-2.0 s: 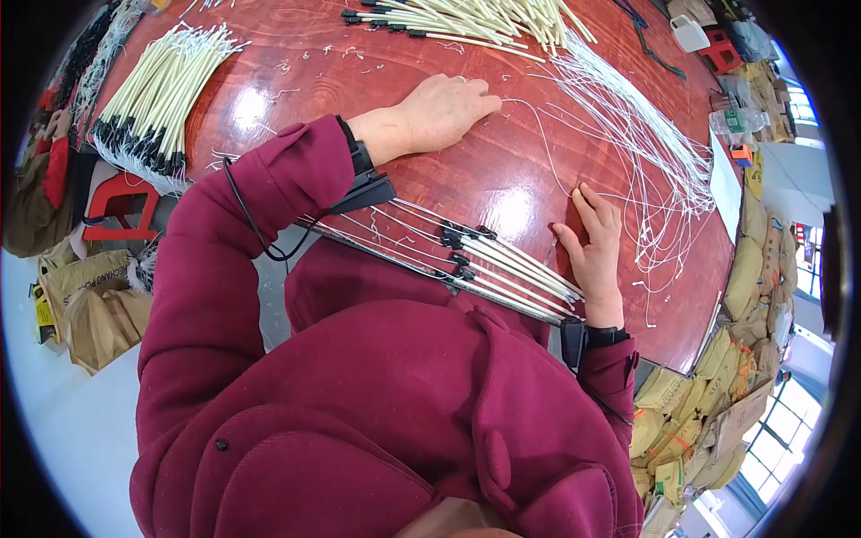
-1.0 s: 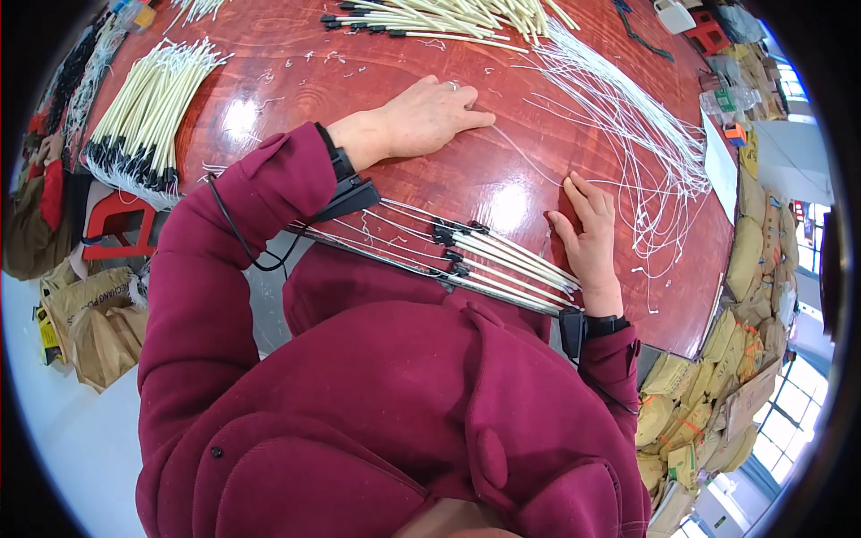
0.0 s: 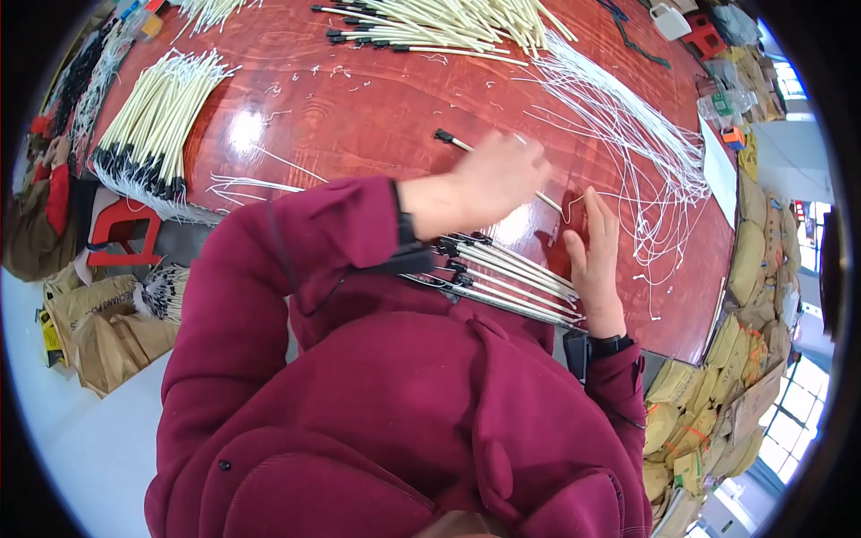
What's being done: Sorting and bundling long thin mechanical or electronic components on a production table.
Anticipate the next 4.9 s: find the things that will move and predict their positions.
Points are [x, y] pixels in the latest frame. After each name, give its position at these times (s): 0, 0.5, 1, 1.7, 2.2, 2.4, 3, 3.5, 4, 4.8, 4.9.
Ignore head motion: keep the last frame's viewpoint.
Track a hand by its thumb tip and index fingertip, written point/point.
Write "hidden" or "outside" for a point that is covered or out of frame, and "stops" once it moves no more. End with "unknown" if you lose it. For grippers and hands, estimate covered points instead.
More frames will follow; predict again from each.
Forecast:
cream tube with black tip: [500, 168] [493, 169] [488, 177] [485, 169] [485, 172] [486, 174] [489, 174] [491, 176] [489, 177] [499, 182] [507, 190]
thin white cord: [570, 207] [565, 212] [570, 193] [571, 206] [570, 210] [579, 199] [590, 205] [571, 216] [560, 216] [589, 206] [587, 208]
left hand: [522, 188]/[529, 174] [507, 181]/[515, 175] [509, 185]/[514, 181] [504, 178]/[508, 170] [511, 181]/[509, 176] [511, 182]/[508, 175] [513, 188]/[514, 181] [514, 187]/[512, 181] [516, 188]/[512, 182] [475, 169]/[484, 145] [463, 165]/[472, 141]
right hand: [563, 232]/[587, 191] [565, 234]/[572, 199] [548, 246]/[558, 210] [566, 219]/[576, 193] [569, 214]/[575, 205] [566, 216]/[573, 209] [562, 220]/[561, 213] [567, 218]/[571, 201] [564, 223]/[563, 216] [555, 227]/[556, 223] [555, 227]/[556, 224]

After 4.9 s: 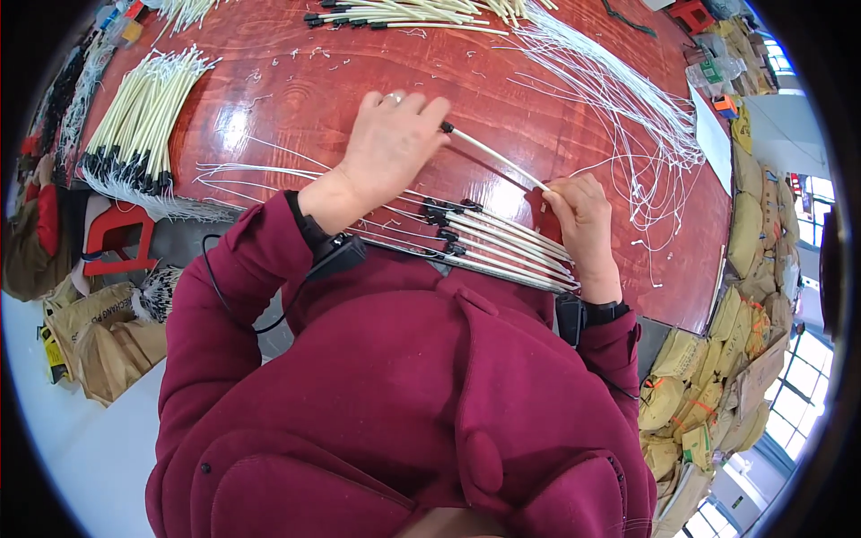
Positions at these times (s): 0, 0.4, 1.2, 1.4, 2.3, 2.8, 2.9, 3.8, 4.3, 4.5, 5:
cream tube with black tip: [495, 156] [508, 159] [522, 230] stops
thin white cord: [580, 171] [409, 121] [417, 197] hidden hidden hidden hidden hidden hidden hidden hidden
cream tube with black tip: hidden hidden hidden hidden hidden hidden hidden hidden hidden [382, 13] [306, 96]
thin white cord: hidden hidden [597, 164] [589, 181] [579, 178] [558, 161] [558, 160] [519, 152] [514, 148] [512, 146] [510, 141]
left hand: [449, 132]/[455, 108] [327, 94]/[330, 75] [492, 121]/[493, 112] [584, 165]/[587, 160] [557, 165]/[561, 153] [450, 122]/[442, 123] [448, 123]/[440, 122] [403, 74]/[384, 75] [418, 3]/outside [438, 20]/[456, 15] [378, 105]/[390, 96]
right hand: [548, 193]/[549, 189] [568, 199]/[569, 194] [585, 218]/[596, 195] [577, 232]/[590, 208] [580, 234]/[597, 201] [616, 213]/[631, 185] [603, 207]/[616, 171] [569, 203]/[577, 169] [569, 201]/[578, 169] [567, 198]/[575, 167] [568, 192]/[575, 163]

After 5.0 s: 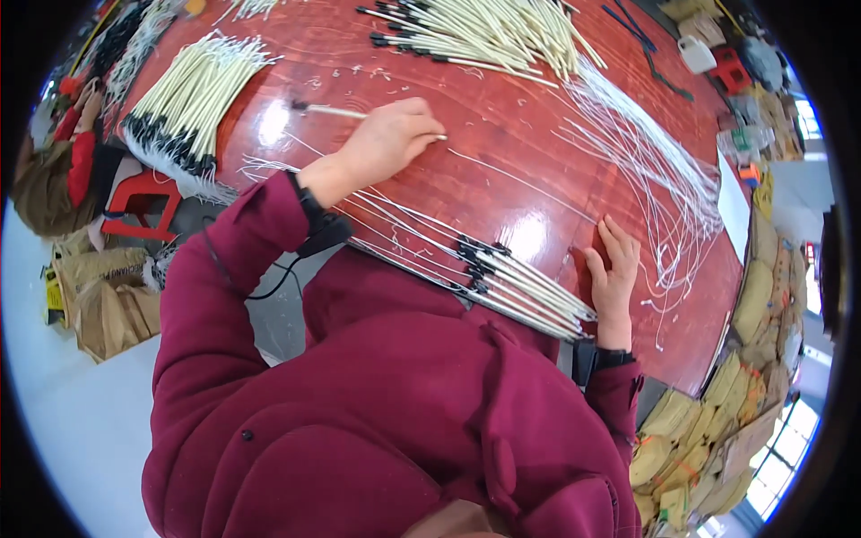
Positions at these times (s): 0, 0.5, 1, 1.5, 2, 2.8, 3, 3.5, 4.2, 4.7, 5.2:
cream tube with black tip: [369, 117] [370, 130] [380, 129] [391, 127] [499, 173] [547, 265] [539, 277] stops
thin white cord: [545, 192] [543, 193] [541, 192] [544, 201] [578, 217] [440, 208] [445, 213] stops
thin white cord: hidden hidden hidden hidden hidden hidden hidden [613, 187] [582, 208] [562, 213] [552, 215]
right hand: [591, 250]/[602, 223] [586, 251]/[600, 224] [584, 250]/[597, 224] [575, 252]/[591, 222] [567, 233]/[587, 196] [593, 293]/[597, 287] [605, 277]/[609, 262] [604, 219]/[628, 199] [579, 265]/[597, 235] [587, 267]/[602, 235] [593, 270]/[606, 238]

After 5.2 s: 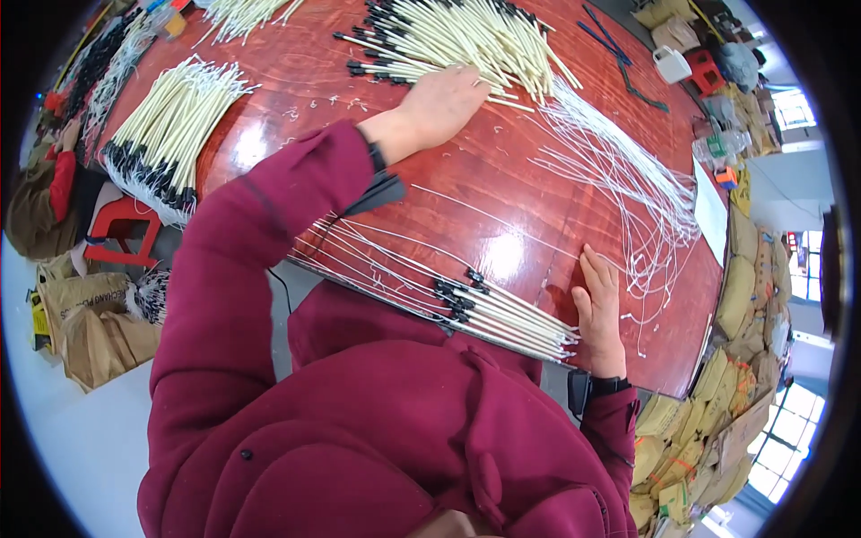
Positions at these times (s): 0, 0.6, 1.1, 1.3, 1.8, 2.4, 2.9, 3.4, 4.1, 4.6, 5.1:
cream tube with black tip: hidden hidden [327, 172] [332, 170] [338, 170] [397, 171] [390, 174] [394, 171] [402, 171] [493, 214] [476, 201]
thin white cord: [529, 237] [527, 235] [524, 229] [523, 230] [526, 228] [542, 211] [540, 211] [539, 221] [537, 246] [601, 258] [567, 231]
left hand: [471, 109]/[473, 93] [484, 121]/[499, 116] [390, 179]/[398, 170] [394, 180]/[401, 171] [400, 184]/[408, 174] [454, 176]/[472, 166] [452, 171]/[477, 160] [457, 175]/[491, 164] [444, 189]/[448, 183] [544, 246]/[544, 238] [520, 229]/[523, 222]
right hand: [571, 288]/[583, 256] [573, 285]/[581, 255] [568, 283]/[583, 253] [571, 283]/[583, 252] [570, 282]/[583, 252] [563, 287]/[573, 257] [566, 285]/[572, 256] [566, 284]/[573, 256] [562, 288]/[574, 251] [551, 279]/[565, 241] [548, 284]/[556, 250]

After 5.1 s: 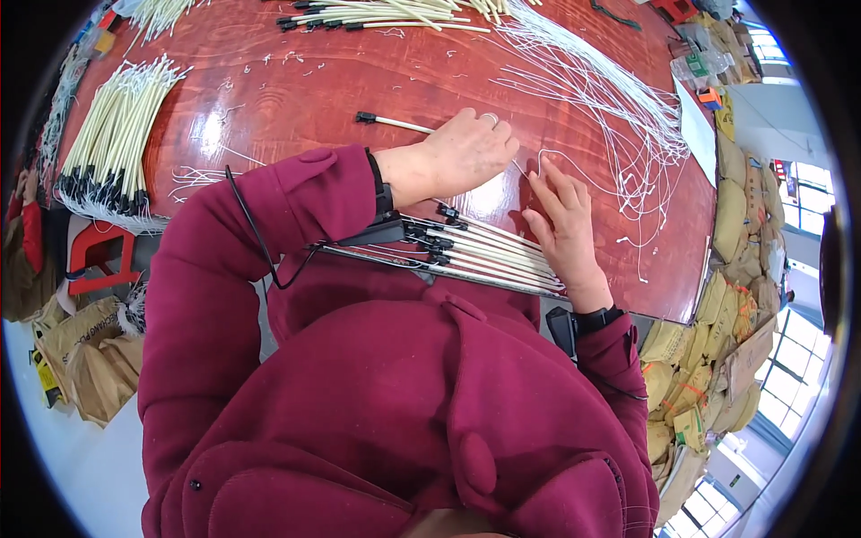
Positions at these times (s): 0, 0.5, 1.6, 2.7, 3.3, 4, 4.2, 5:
cream tube with black tip: [439, 133] [444, 137] [440, 133] [463, 140] [475, 155] [503, 233] stops
thin white cord: [545, 152] [547, 149] [603, 192] [611, 199] [359, 115] [386, 186] stops
thin white cord: hidden hidden hidden hidden hidden [599, 167] [599, 167] [551, 146]
left hand: [492, 156]/[494, 149] [497, 163]/[503, 155] [497, 162]/[502, 151] [397, 117]/[394, 103] [281, 97]/[292, 107] [267, 82]/[257, 66] [457, 92]/[461, 74] [446, 163]/[449, 157]
right hand: [532, 212]/[535, 174] [516, 208]/[521, 165] [533, 178]/[531, 170] [536, 182]/[537, 174] [549, 193]/[550, 185] [566, 230]/[568, 212] [570, 217]/[573, 198] [558, 171]/[568, 135]

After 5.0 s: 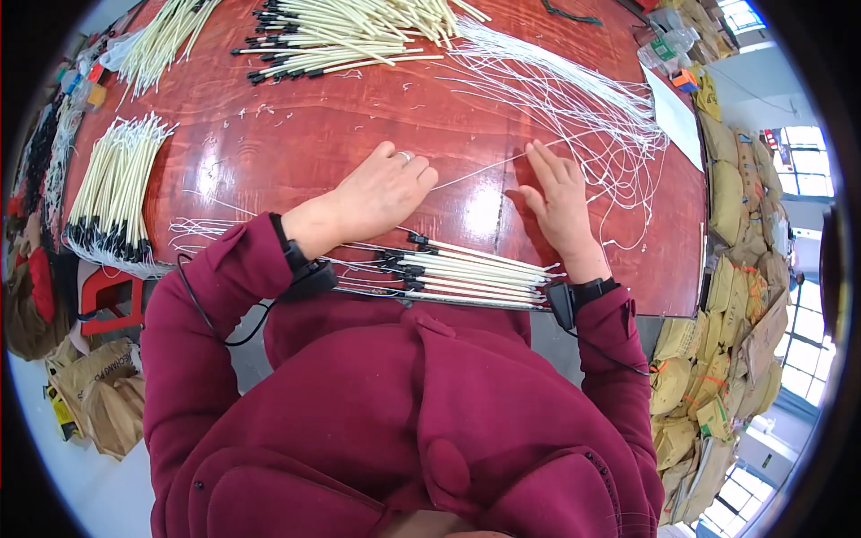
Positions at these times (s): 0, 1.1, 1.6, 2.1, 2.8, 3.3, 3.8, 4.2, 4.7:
cream tube with black tip: hidden hidden [270, 168] [271, 193] [276, 186] [320, 164] [314, 166] hidden hidden
thin white cord: [504, 161] [469, 177] [466, 172] [464, 171] [451, 174] [463, 159] [462, 156] [467, 159] [467, 166]
left hand: [415, 192]/[417, 186] [384, 62]/[387, 58] [328, 169]/[339, 153] [324, 179]/[331, 165] [331, 171]/[338, 156] [372, 155]/[380, 144] [378, 141]/[398, 119] [379, 141]/[406, 116] [381, 143]/[407, 119]
right hand: [529, 184]/[534, 147] [522, 207]/[522, 174] [524, 204]/[524, 171] [518, 203]/[520, 169] [514, 204]/[522, 168] [514, 207]/[515, 172] stops

